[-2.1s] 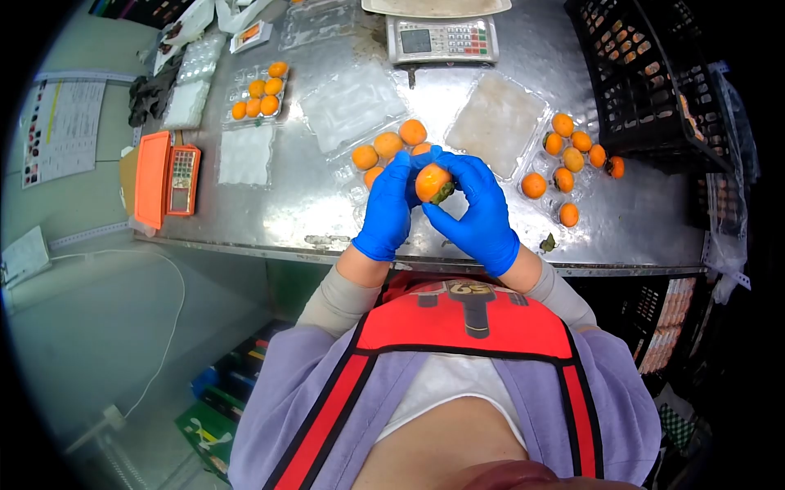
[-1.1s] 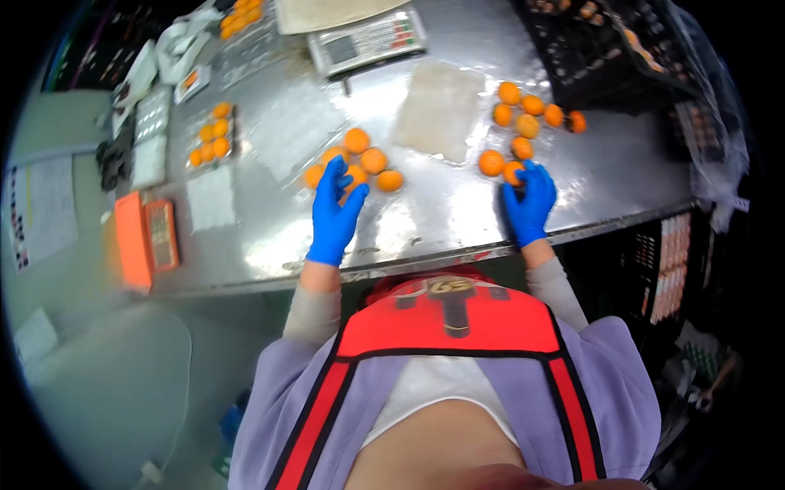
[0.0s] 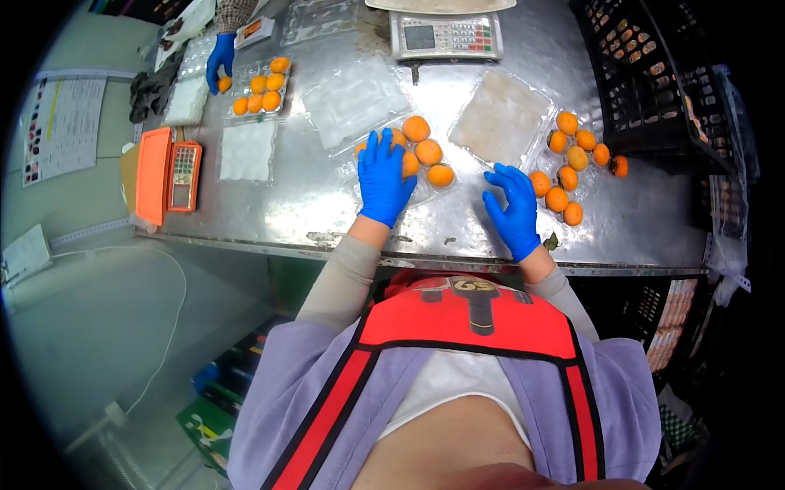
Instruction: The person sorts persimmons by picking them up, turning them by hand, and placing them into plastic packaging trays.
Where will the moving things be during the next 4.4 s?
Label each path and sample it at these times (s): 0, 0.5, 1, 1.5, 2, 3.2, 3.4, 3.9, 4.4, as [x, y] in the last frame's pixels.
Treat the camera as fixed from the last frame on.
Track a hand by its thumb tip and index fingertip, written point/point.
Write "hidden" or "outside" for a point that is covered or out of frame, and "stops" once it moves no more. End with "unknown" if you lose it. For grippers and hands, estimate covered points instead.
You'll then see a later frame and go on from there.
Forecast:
orange persimmon: [408, 164] [437, 164] [448, 166] [446, 165] [440, 154] [438, 142] [437, 142] [446, 147] [435, 162]
left hand: [413, 176]/[402, 148] [438, 186]/[425, 150] [436, 190]/[425, 138] [440, 178]/[435, 139] [445, 180]/[436, 126] [449, 172]/[415, 116] [449, 171]/[412, 115] [427, 165]/[426, 129] [416, 147]/[433, 131]
right hand: [488, 195]/[492, 178] [464, 182]/[450, 163] [447, 194]/[460, 144] [450, 193]/[466, 143] [455, 188]/[469, 138] [488, 137]/[471, 140] [472, 144]/[451, 143] [444, 174]/[474, 116] [433, 186]/[453, 142]

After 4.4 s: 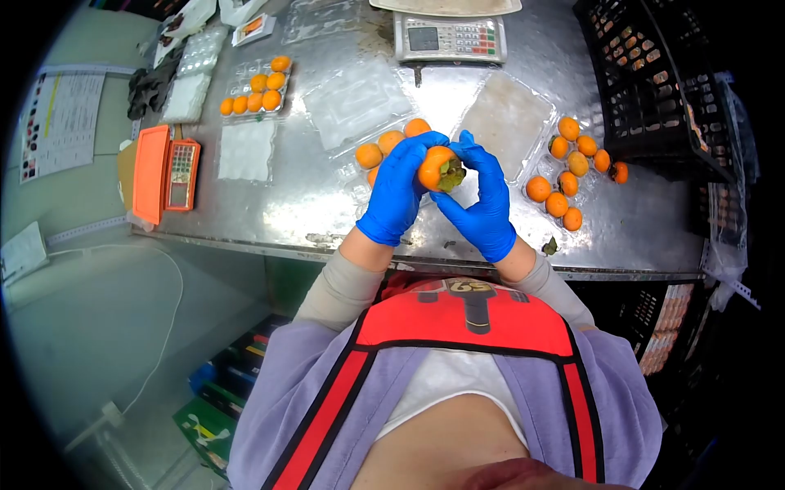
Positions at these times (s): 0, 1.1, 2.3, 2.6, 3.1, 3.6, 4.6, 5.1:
orange persimmon: [440, 169] [444, 167] [420, 165] [423, 158] [423, 160] [409, 149] [311, 92] [294, 88]
left hand: [420, 152]/[437, 136] [431, 166]/[445, 153] [402, 150]/[435, 151] [425, 166]/[410, 137] [431, 174]/[409, 131] [424, 164]/[395, 121] [327, 89]/[292, 81] [306, 92]/[279, 79]
right hand: [436, 192]/[458, 148] [447, 176]/[452, 133] [453, 182]/[450, 150] [458, 176]/[453, 147] [450, 178]/[445, 148] [452, 156]/[446, 152] [464, 212]/[462, 203] [463, 213]/[460, 205]

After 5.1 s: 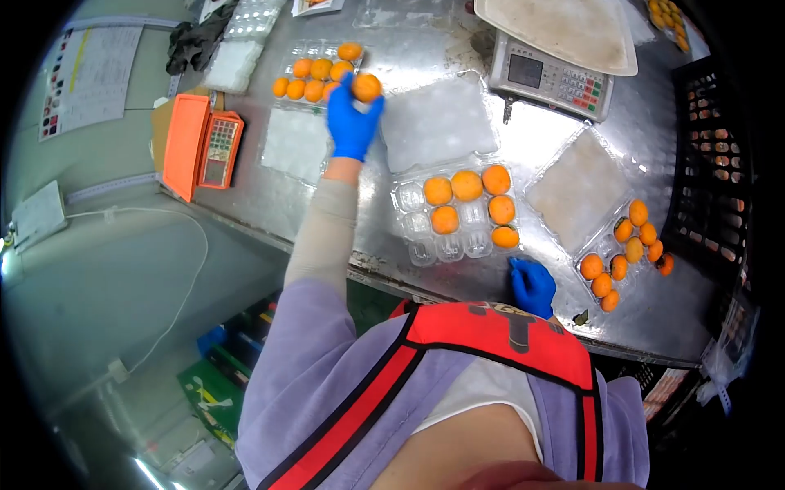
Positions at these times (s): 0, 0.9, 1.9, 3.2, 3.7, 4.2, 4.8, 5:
orange persimmon: [365, 88] [287, 66] [287, 66] [287, 65] [287, 66] [287, 66] [439, 165] [535, 270]
left hand: [379, 97]/[349, 75] [282, 82]/[266, 74] [428, 215]/[412, 186] [293, 67]/[279, 62] [288, 72]/[269, 64] [291, 69]/[279, 64] [434, 177]/[417, 133] [505, 259]/[516, 223]
right hand: [516, 272]/[516, 263] [517, 270]/[516, 258] [515, 273]/[514, 263] [513, 269]/[512, 260] [515, 269]/[514, 260] [513, 269]/[512, 258] [513, 269]/[514, 262] [525, 270]/[532, 253]

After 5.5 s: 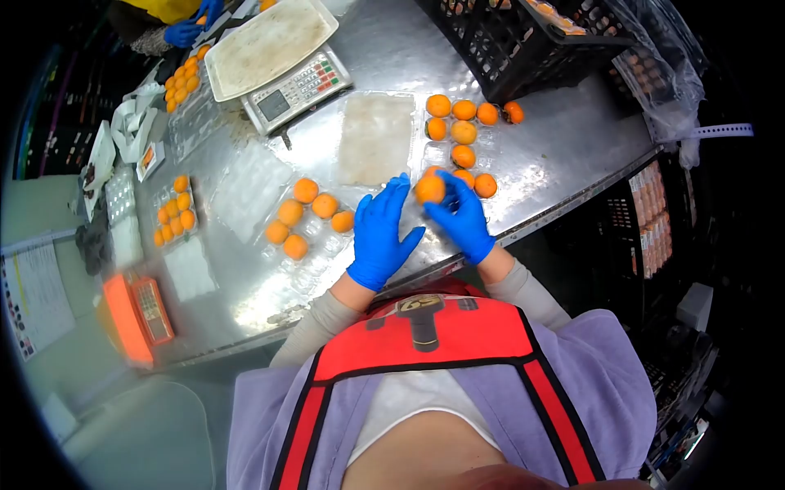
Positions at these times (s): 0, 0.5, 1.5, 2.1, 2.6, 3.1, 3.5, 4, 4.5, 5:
orange persimmon: [430, 189] [435, 152] stops
orange persimmon: [294, 246] [294, 246] [296, 244] [286, 247] [294, 252] [295, 227] [295, 243] [297, 242] [302, 240] [334, 222]
left hand: [417, 227]/[410, 185] [374, 251]/[351, 216] [304, 255]/[282, 237] [309, 268]/[263, 239] [317, 264]/[259, 234] [269, 256]/[245, 227] [276, 257]/[275, 213] [308, 257]/[259, 219] [310, 253]/[269, 216] [334, 234]/[302, 202]
right hand: [427, 208]/[437, 176] [435, 162]/[448, 136] [374, 238]/[363, 219] [302, 243]/[280, 222] [306, 227]/[277, 248] [302, 251]/[290, 188] [309, 258]/[275, 222] [304, 239]/[287, 217] [303, 231]/[289, 211] [346, 193]/[335, 183]

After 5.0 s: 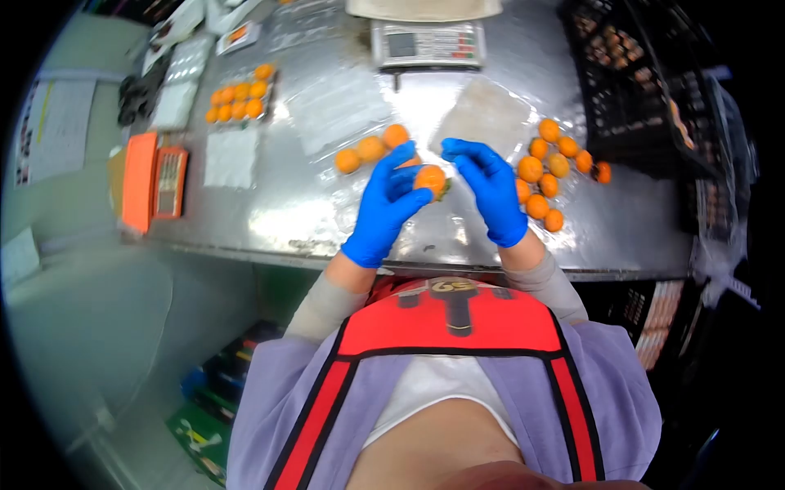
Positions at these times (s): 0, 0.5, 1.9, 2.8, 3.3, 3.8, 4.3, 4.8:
orange persimmon: [530, 169] [530, 169] [530, 169] [529, 169] [530, 168] [546, 185] stops
orange persimmon: [430, 183] [558, 182] [575, 179] stops
orange persimmon: [548, 185] hidden [550, 184] [584, 209] [585, 208] [576, 203] [528, 170] [528, 170]
left hand: [429, 194]/[408, 147] [476, 197]/[461, 151] [445, 184]/[441, 153] [532, 175]/[532, 152] [532, 176]/[534, 152] [536, 162]/[540, 143] [403, 145]/[399, 130] [357, 173]/[350, 160]
right hand: [457, 162]/[450, 147] [545, 192]/[564, 176] [548, 190]/[561, 177] [573, 215]/[602, 207] [573, 214]/[602, 204] [566, 209]/[590, 200] [551, 191]/[564, 179] [542, 190]/[562, 178]

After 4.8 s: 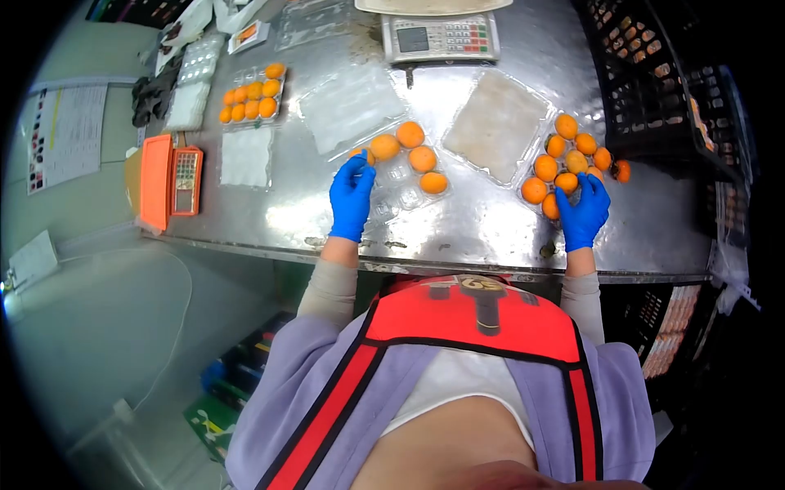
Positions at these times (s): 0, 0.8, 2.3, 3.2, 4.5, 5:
orange persimmon: [552, 206] [552, 206] [552, 206] [552, 206] [550, 208] [544, 233]
orange persimmon: [565, 183] [565, 183] [565, 183] [565, 183] [562, 186] [556, 209]
orange persimmon: [594, 175] [594, 175] [594, 175] [594, 175] [590, 184] [586, 204]
orange persimmon: [546, 168] [546, 168] [546, 168] [546, 168] [544, 169] [536, 193]
orange persimmon: [363, 157] [363, 159] [435, 162] [438, 168] [579, 204] [575, 224]
clear plastic clamshell tray: [532, 148] [532, 148] [532, 148] [532, 148] [531, 148] [525, 170]
left hand: [371, 171]/[364, 158] [369, 169]/[352, 142] [434, 169]/[432, 130] [445, 192]/[423, 129] [502, 168]/[510, 177] [504, 207]/[505, 212]
right hand: [560, 189]/[581, 177] [553, 191]/[559, 168] [433, 186]/[444, 141] [436, 188]/[439, 141] [590, 207]/[582, 196] [589, 216]/[579, 207]

